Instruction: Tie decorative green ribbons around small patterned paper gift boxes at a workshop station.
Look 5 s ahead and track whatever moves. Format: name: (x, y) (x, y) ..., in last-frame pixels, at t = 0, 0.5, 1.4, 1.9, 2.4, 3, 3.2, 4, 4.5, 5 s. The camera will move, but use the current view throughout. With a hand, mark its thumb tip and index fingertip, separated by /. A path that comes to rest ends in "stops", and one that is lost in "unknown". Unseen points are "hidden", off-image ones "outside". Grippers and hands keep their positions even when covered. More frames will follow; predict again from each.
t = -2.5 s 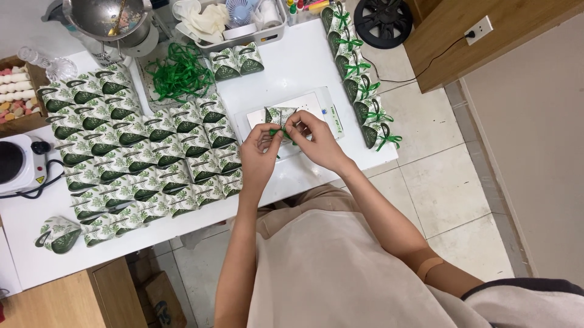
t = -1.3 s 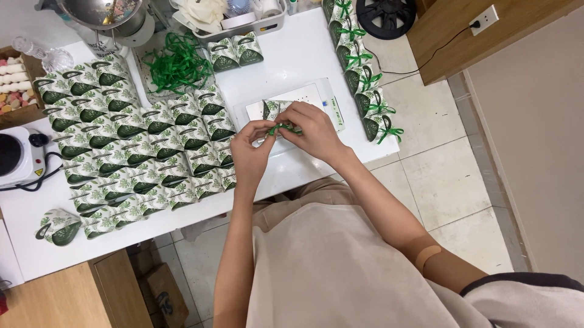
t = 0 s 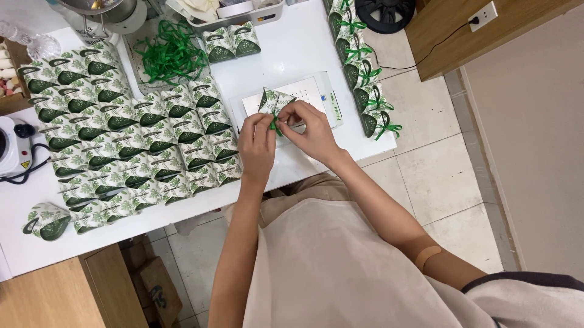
leaf-patterned paper gift box: (277, 106) (277, 106) (279, 110) (285, 123) (286, 127) (289, 125) stops
left hand: (270, 125)/(270, 116) (270, 125)/(267, 120) (268, 123)/(264, 119) (270, 120)/(266, 118) (272, 119)/(269, 119) (274, 118)/(271, 119) (275, 118)/(272, 117) (273, 128)/(274, 120) (274, 131)/(274, 125) (283, 137)/(269, 117)
right hand: (280, 124)/(280, 116) (278, 123)/(277, 117) (275, 127)/(279, 120) (281, 112)/(278, 108) (281, 112)/(279, 108) (278, 108)/(275, 103) (280, 109)/(280, 106) (287, 99)/(288, 100) (288, 95)/(290, 96) (293, 94)/(291, 89)

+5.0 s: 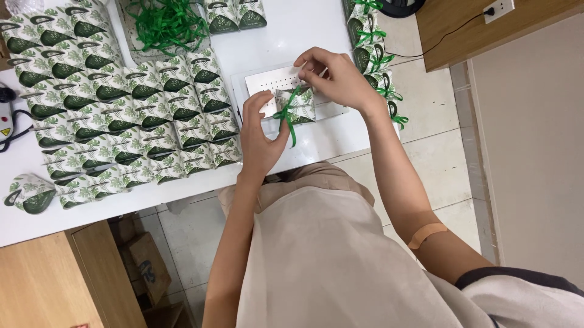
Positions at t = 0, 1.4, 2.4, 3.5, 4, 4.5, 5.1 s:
leaf-patterned paper gift box: (296, 105) (282, 76) (288, 74) (285, 73) stops
green satin ribbon: (286, 111) (283, 88) (289, 82) (288, 81) (290, 77) (289, 80) (286, 80)
left hand: (286, 120)/(273, 97) (265, 106)/(248, 82) (285, 90)/(280, 66) (294, 80)/(280, 51) (294, 83)/(288, 53) (296, 88)/(280, 45) (276, 83)/(264, 79)
right hand: (301, 74)/(298, 68) (308, 58)/(299, 35) (305, 78)/(308, 77) (301, 70)/(303, 69) (303, 68)/(305, 68) (305, 71)/(304, 65) (302, 83)/(305, 64)

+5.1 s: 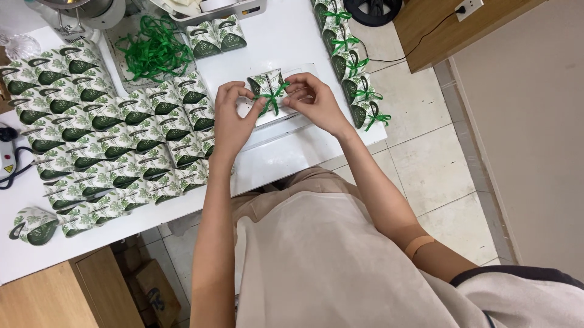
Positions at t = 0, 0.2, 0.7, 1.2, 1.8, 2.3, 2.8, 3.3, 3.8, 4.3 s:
leaf-patterned paper gift box: (267, 90) (268, 90) (268, 90) (271, 89) (272, 91) (312, 16) (302, 30) (302, 27) (307, 18) (307, 18)
green satin ribbon: (272, 97) (273, 97) (274, 97) (274, 96) (279, 94) (319, 15) (307, 30) (306, 31) (311, 21) (312, 23)
left hand: (263, 100)/(251, 98) (264, 103)/(254, 100) (252, 98)/(246, 94) (246, 115)/(238, 109) (242, 132)/(235, 126) (241, 135)/(235, 128) (240, 136)/(236, 131) (244, 129)/(239, 122) stops
right hand: (288, 98)/(289, 80) (287, 104)/(289, 84) (289, 103)/(289, 85) (250, 114)/(294, 68) (266, 114)/(295, 85) (302, 34)/(333, 10) (292, 44)/(317, 28) (289, 36)/(299, 45) (300, 24)/(295, 34) (301, 23)/(297, 33)

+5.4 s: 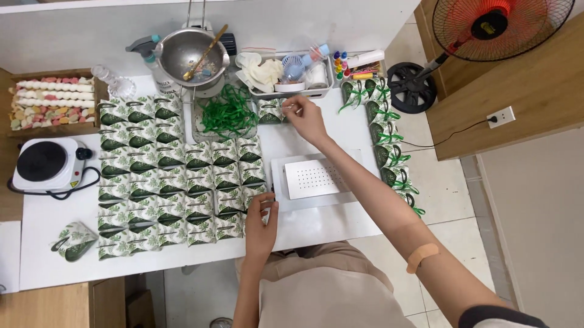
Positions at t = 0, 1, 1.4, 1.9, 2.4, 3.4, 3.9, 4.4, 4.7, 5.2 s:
leaf-patterned paper gift box: (290, 109) (290, 109) (290, 109) (290, 109) (292, 102) (315, 172) (314, 172) (314, 174) (316, 175) (321, 179)
green satin ribbon: hidden (246, 67) (310, 31) (348, 129) (360, 143) (360, 172) (342, 174) (349, 169) (345, 167) (334, 171)
left hand: (275, 204)/(272, 197) (267, 204)/(265, 197) (273, 193)/(271, 187) (287, 137)/(283, 126) (285, 99)/(287, 93) (309, 169)/(317, 163) (299, 182)/(301, 163) (290, 179)/(290, 166) (303, 181)/(303, 168) (314, 178)/(312, 172)
right hand: (285, 111)/(286, 105) (246, 59)/(246, 61) (320, 37)/(316, 43) (352, 129)/(350, 132) (362, 146)/(358, 148) (349, 175)/(346, 173) (338, 169)/(334, 172) (345, 172)/(343, 164) (339, 171)/(339, 163) (325, 177)/(322, 170)

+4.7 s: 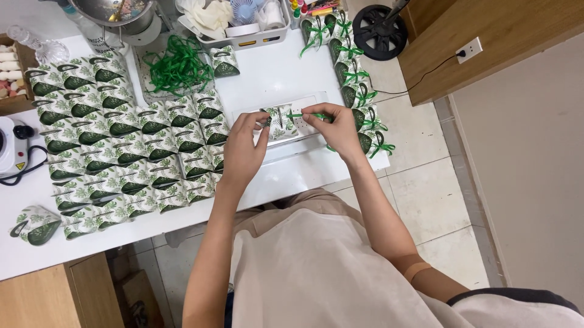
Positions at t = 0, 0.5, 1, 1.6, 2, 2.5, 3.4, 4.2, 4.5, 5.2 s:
green satin ribbon: (310, 115) (299, 120) (277, 125) (284, 129) (290, 130) (289, 134) (288, 134) (283, 132) (277, 134) (282, 136)
left hand: (267, 130)/(266, 117) (279, 128)/(276, 122) (227, 147)/(225, 154) (296, 161)/(288, 163) (302, 155)/(300, 146) (303, 159)/(301, 149) (295, 151)/(291, 147) (286, 157)/(283, 154) (282, 162)/(280, 159) (252, 151)/(250, 152)
right hand: (304, 119)/(304, 112) (291, 127)/(288, 120) (321, 131)/(318, 124) (311, 153)/(308, 139) (306, 159)/(306, 138) (310, 155)/(310, 133) (305, 142)/(301, 133) (304, 139)/(303, 133) (290, 146)/(286, 136) (308, 130)/(300, 131)

